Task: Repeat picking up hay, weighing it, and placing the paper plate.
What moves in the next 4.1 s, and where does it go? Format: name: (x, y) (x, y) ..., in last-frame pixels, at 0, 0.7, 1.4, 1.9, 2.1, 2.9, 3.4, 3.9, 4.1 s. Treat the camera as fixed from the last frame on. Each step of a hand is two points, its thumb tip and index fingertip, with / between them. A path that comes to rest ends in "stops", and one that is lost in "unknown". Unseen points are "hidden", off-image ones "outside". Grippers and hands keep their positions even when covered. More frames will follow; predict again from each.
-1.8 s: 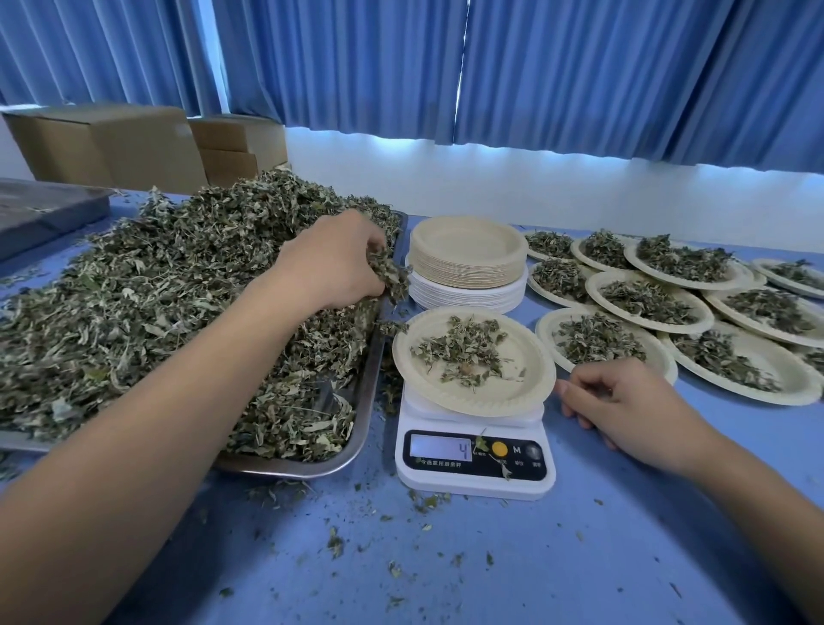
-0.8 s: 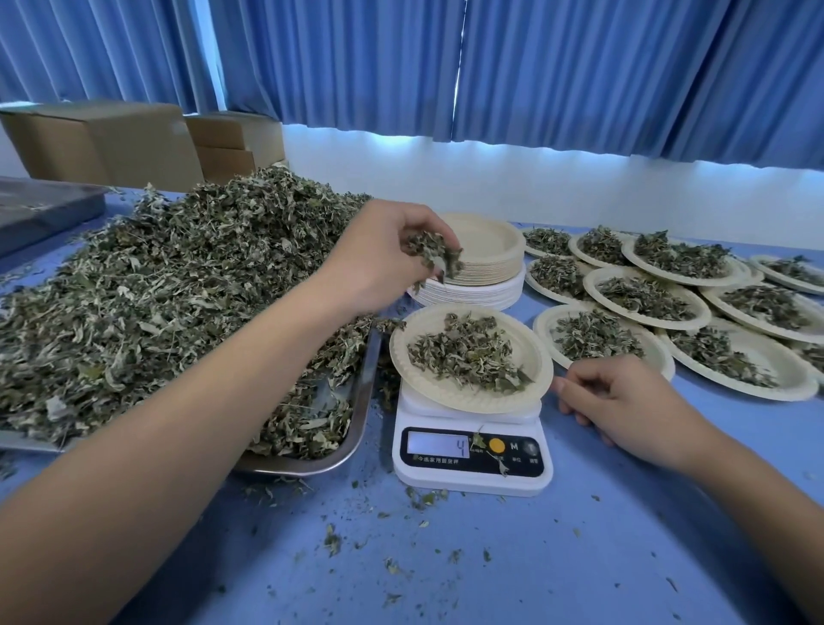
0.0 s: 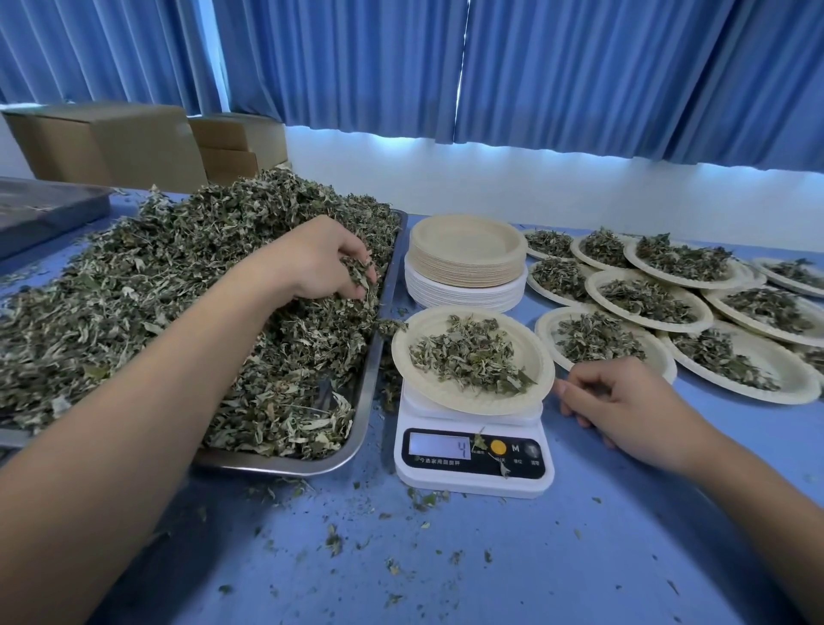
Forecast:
handful of dried hay: (359, 273) (447, 309) hidden hidden hidden hidden hidden hidden hidden
left hand: (363, 299)/(374, 284) (442, 331)/(477, 283) (365, 333)/(380, 318) (345, 359)/(349, 356) (335, 333)/(343, 337) (411, 271)/(403, 262) (431, 259)/(436, 255) (335, 357)/(355, 313) (369, 316)/(372, 290)

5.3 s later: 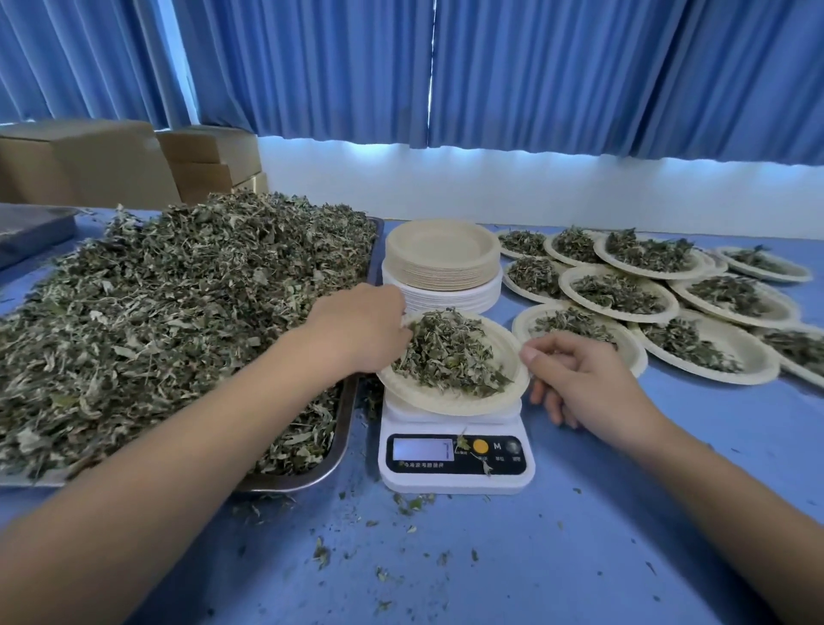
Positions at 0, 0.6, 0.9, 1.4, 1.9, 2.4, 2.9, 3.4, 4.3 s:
beige paper plate with hay: (453, 363) (578, 385) (777, 451) (819, 464) (775, 433) stops
left hand: (408, 322)/(394, 327) (531, 323)/(509, 339) (689, 403)/(672, 398) (746, 423)/(716, 427) (512, 275)/(511, 269) (436, 276)/(434, 272) (429, 261)/(437, 264) (427, 261)/(435, 260) (396, 251)/(427, 246)
right hand: (523, 350)/(520, 356) (653, 388)/(648, 380) outside outside (561, 294)/(537, 293) (441, 262)/(436, 271) (442, 258)/(444, 271) (445, 257)/(452, 272) (442, 244)/(441, 254)

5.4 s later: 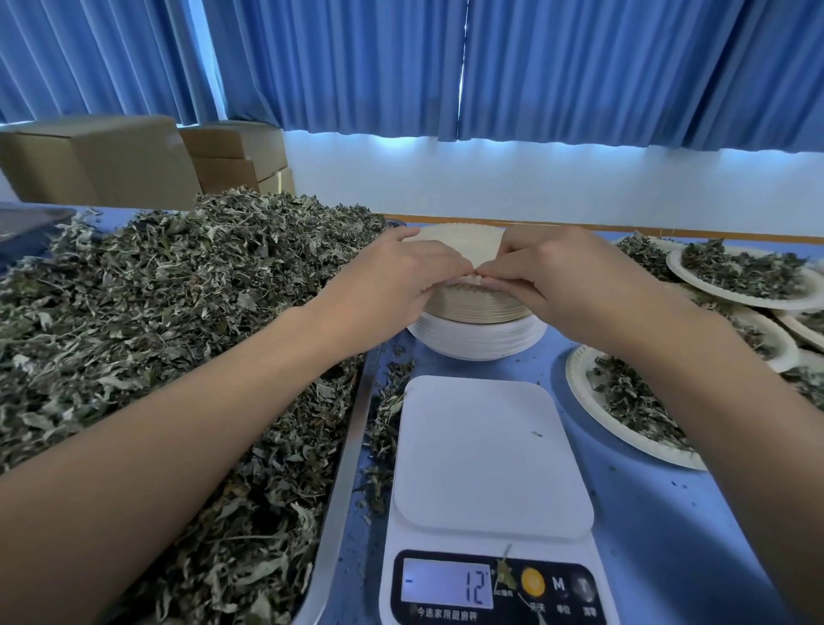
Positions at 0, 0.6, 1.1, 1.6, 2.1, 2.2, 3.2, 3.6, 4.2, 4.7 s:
beige paper plate: (470, 246) (472, 242) (480, 245) (517, 393) (490, 445) stops
handful of dried hay: hidden hidden hidden hidden hidden hidden (349, 361) (361, 358) (308, 358) (461, 320)
left hand: (421, 272)/(462, 266) (455, 266)/(466, 264) (469, 263)/(472, 263) (476, 454)/(484, 440) (372, 374)/(375, 343) (362, 375)/(361, 343) (315, 388)/(331, 357) (333, 377)/(343, 347) (333, 363)/(340, 325) (490, 374)/(484, 324)
right hand: (482, 272)/(476, 279) (504, 263)/(503, 268) (522, 267)/(502, 266) (625, 367)/(594, 388) (715, 392)/(655, 462) (697, 433)/(651, 496) (587, 574)/(661, 616) (571, 595)/outside (622, 492)/(650, 544) (619, 482)/(648, 540)

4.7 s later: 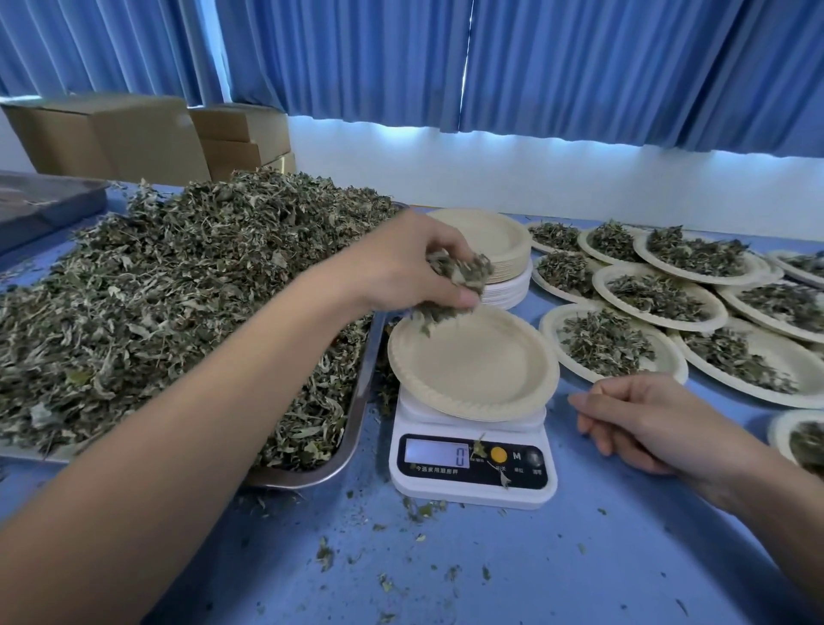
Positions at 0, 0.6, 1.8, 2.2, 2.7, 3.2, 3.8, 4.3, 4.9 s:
handful of dried hay: (456, 277) (485, 355) (485, 355) hidden hidden hidden hidden hidden hidden
handful of dried hay: hidden hidden (393, 257) (467, 295) (415, 234) hidden hidden hidden hidden
left hand: (475, 309)/(473, 275) (340, 360)/(351, 330) (397, 288)/(406, 265) (473, 321)/(476, 303) (427, 269)/(428, 247) (325, 292)/(343, 285) (400, 340)/(388, 326) (384, 310)/(382, 306) (340, 361)/(345, 344)

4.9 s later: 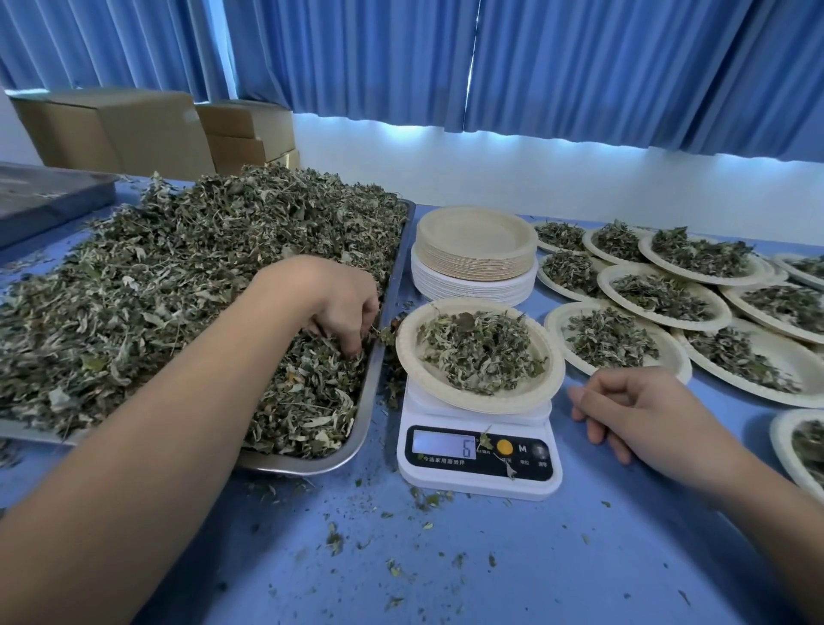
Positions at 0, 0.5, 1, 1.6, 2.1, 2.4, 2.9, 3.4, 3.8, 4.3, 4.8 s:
beige paper plate: (480, 356) (480, 356) (480, 356) (480, 356) (480, 356) (480, 356) (519, 352) (789, 346) outside outside outside
left hand: (348, 354)/(352, 337) (410, 276)/(406, 277) (365, 333)/(358, 311) (357, 321)/(357, 314) (368, 296)/(377, 299) (422, 266)/(414, 277) (474, 301)/(454, 315) (677, 300)/(659, 304) (814, 354)/(782, 342) outside/(806, 358) (627, 272)/(637, 279)
right hand: (571, 390)/(583, 423) (570, 389)/(583, 423) (571, 390)/(583, 424) (572, 390)/(584, 424) (570, 390)/(581, 422) (576, 363)/(573, 389) (589, 356)/(584, 362) (816, 333)/(823, 343) outside outside (655, 281)/(644, 278)

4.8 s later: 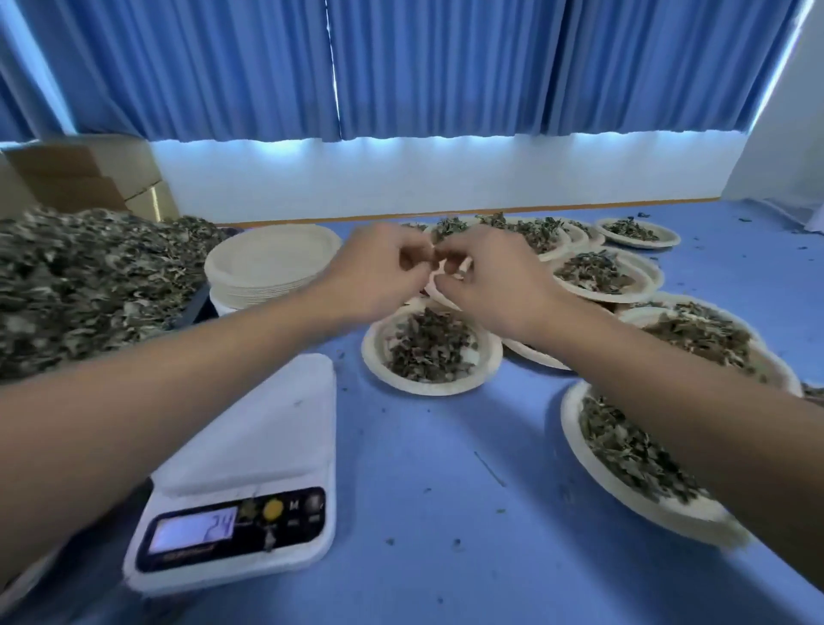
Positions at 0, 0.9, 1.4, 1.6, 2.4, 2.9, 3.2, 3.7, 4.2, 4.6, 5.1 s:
beige paper plate: (272, 255) (272, 248) (275, 248) (273, 248) (276, 231) (251, 305) (247, 398) stops
handful of dried hay: hidden hidden hidden hidden hidden hidden hidden (125, 358) (119, 331) (133, 341) (145, 301)
left hand: (416, 272)/(428, 277) (254, 283)/(268, 279) (254, 283)/(269, 279) (254, 283)/(269, 279) (242, 245)/(249, 254) (132, 236)/(153, 272) (133, 422)/(167, 368) (114, 385)/(129, 352) (122, 347)/(123, 310) (133, 361)/(140, 324) (161, 320)/(155, 286)
right hand: (441, 276)/(435, 274) (277, 281)/(269, 283) (265, 271)/(268, 280) (262, 273)/(273, 281) (293, 241)/(301, 243) (260, 345)/(256, 337) (273, 403)/(293, 396) (356, 366)/(374, 419) (357, 370)/(367, 427) (288, 512)/(351, 501) (346, 441)/(368, 454)

